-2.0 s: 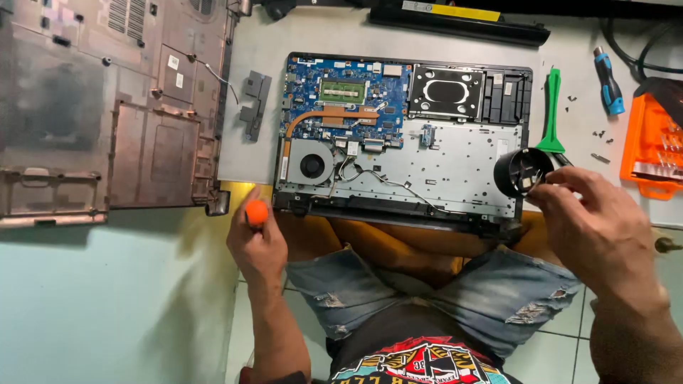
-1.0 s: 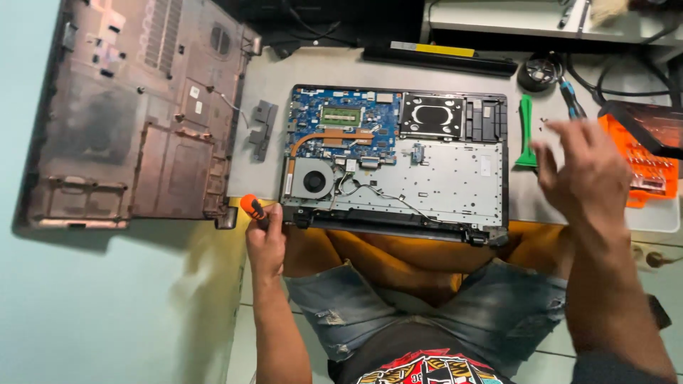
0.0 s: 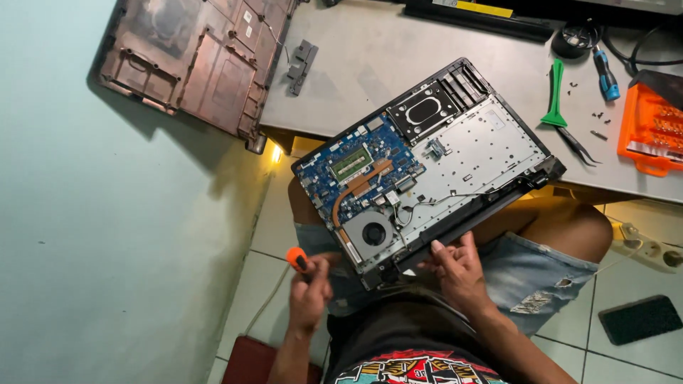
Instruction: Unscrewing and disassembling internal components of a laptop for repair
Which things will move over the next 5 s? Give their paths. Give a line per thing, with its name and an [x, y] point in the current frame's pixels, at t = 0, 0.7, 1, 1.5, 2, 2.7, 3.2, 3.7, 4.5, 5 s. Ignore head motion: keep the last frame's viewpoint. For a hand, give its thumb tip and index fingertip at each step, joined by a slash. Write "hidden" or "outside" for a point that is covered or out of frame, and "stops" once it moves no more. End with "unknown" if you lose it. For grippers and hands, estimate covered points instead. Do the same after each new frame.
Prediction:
opened laptop with blue motherboard: [425, 173] [404, 183] [409, 161] [442, 169] [418, 115] [407, 94] [404, 97] [404, 95] [407, 93] [411, 87]
round black parts cup: [573, 42] [573, 42] [573, 42] [573, 42] [573, 42] [573, 42] [563, 34] [555, 74] [543, 145] [543, 145]
orange and black screwdriver: [302, 265] [291, 236] [311, 232] [377, 251] [399, 205] [398, 168] [400, 174] [395, 186] [439, 199] [445, 178]
left hand: [323, 263]/[331, 261] [319, 246]/[324, 236] [340, 241]/[338, 238] [404, 263]/[399, 261] [425, 209]/[426, 207] [425, 179]/[429, 190] [425, 181]/[423, 184] [418, 186]/[417, 188] [438, 187]/[445, 168] [436, 167]/[453, 160]
right hand: [436, 245]/[445, 236] [478, 198]/[468, 184] [538, 185]/[500, 174] [521, 247]/[526, 222] [521, 151]/[526, 151] [544, 102]/[547, 88] [545, 46]/[587, 30] unknown

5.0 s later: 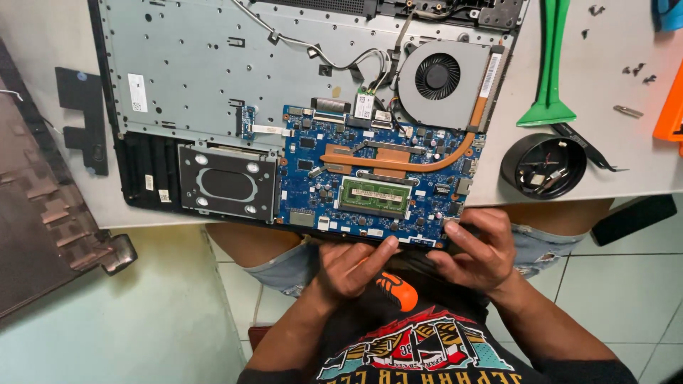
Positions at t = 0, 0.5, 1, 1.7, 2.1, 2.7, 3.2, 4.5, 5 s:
opened laptop with blue motherboard: [304, 107] [310, 118] [323, 132] [297, 113] [314, 152] stops
orange and black screwdriver: [393, 288] [394, 288] [390, 299] [380, 292] [443, 316] [612, 255] [594, 214] [571, 274] [516, 322]
left hand: [379, 260]/[401, 237] [373, 255]/[402, 238] [396, 250]/[384, 246] [381, 254]/[375, 241] [434, 278]/[432, 257] [461, 285]/[441, 258] [451, 282]/[440, 258] [468, 310]/[470, 296] [398, 321]/[408, 308]
right hand: [432, 256]/[448, 228] [441, 261]/[461, 231] [451, 257]/[473, 233] [434, 274]/[460, 240] [428, 329]/[444, 297] [586, 264]/[656, 273] [574, 217]/[632, 219] [578, 284]/[588, 258] [517, 339]/[564, 301]

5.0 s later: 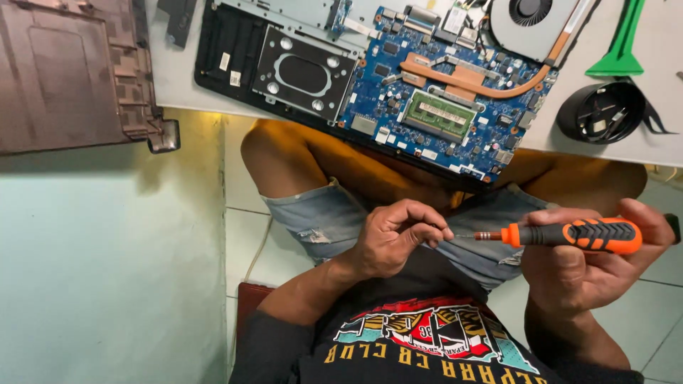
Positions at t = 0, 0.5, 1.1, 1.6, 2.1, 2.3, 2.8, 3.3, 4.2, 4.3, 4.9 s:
orange and black screwdriver: [560, 235] [536, 243] [522, 233] [507, 232] [509, 225] [503, 223] [487, 191] [409, 126] [383, 131] [386, 132] [381, 137]
left hand: [435, 232]/[443, 227] [438, 247]/[442, 235] [436, 230]/[436, 220] [429, 220]/[430, 213] [428, 215]/[429, 213] [420, 215]/[423, 213] [390, 204]/[386, 199] [350, 174]/[342, 173] [352, 165]/[349, 177] stops
right hand: [562, 246]/[613, 214] [535, 254]/[589, 227] [517, 249]/[579, 218] [501, 244]/[560, 230] [492, 242]/[554, 211] [491, 240]/[550, 206] [484, 204]/[543, 166] [404, 142]/[458, 103] [384, 143]/[417, 117] [388, 143]/[416, 120] [380, 151]/[402, 122]

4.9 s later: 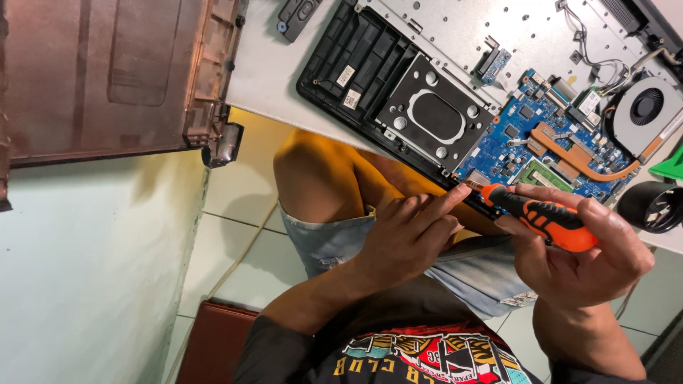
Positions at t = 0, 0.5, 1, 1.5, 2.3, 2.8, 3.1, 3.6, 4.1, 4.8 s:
orange and black screwdriver: [530, 212] [626, 248] outside outside outside outside outside outside outside [677, 284]
left hand: [452, 218]/[444, 230] [474, 253]/[468, 243] [617, 313]/[608, 302] outside/[676, 301] outside outside outside/[676, 265] [649, 297]/[657, 290] [653, 293]/[653, 285] [603, 310]/[623, 290]
right hand: [511, 220]/[589, 214] [620, 262]/outside outside outside outside outside outside outside outside outside

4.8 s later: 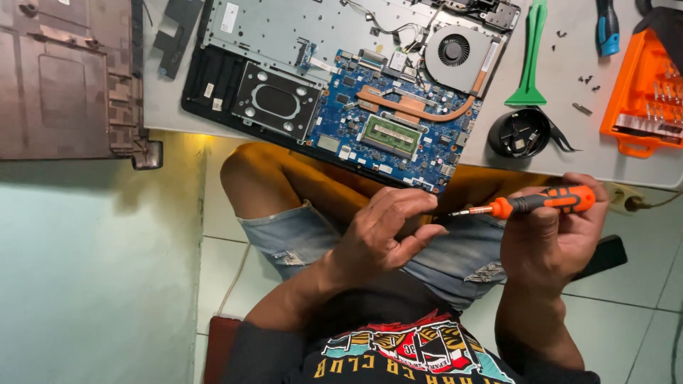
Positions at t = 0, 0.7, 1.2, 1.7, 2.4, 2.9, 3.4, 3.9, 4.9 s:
orange and black screwdriver: [530, 203] [423, 165] [471, 184] [479, 196] [463, 201] [462, 207] [461, 202] stops
left hand: [440, 232]/[432, 205] [362, 185]/[347, 162] [387, 193]/[375, 167] [413, 203]/[411, 179] [412, 205]/[411, 181] [413, 206]/[413, 182] [414, 207]/[410, 181] stops
right hand: [547, 214]/[571, 185] [422, 179]/[458, 149] [470, 194]/[516, 171] [480, 205]/[522, 186] [466, 210]/[497, 195] [471, 230]/[490, 196] [467, 219]/[484, 194] [460, 218]/[481, 196] [465, 215]/[483, 194]

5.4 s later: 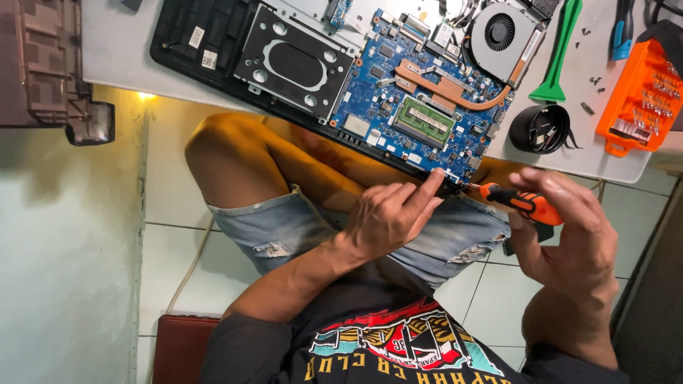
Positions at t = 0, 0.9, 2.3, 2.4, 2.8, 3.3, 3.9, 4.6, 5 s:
orange and black screwdriver: [512, 199] [510, 203] [514, 204] [512, 205] [509, 209] [513, 210] [510, 209] [517, 213] [511, 211]
left hand: [438, 199]/[440, 170] [432, 197]/[441, 169] [434, 198]/[440, 170] [434, 198]/[440, 170] [436, 198]/[441, 169] [438, 201]/[440, 169] [438, 201]/[442, 170] [439, 202]/[443, 171] [445, 204]/[453, 177]
right hand: [512, 216]/[545, 190] [505, 218]/[534, 189] [513, 214]/[537, 180] [500, 218]/[532, 184] [502, 218]/[519, 208] [502, 224]/[534, 198] [512, 225]/[528, 207] [497, 227]/[550, 207] [506, 229]/[529, 206]

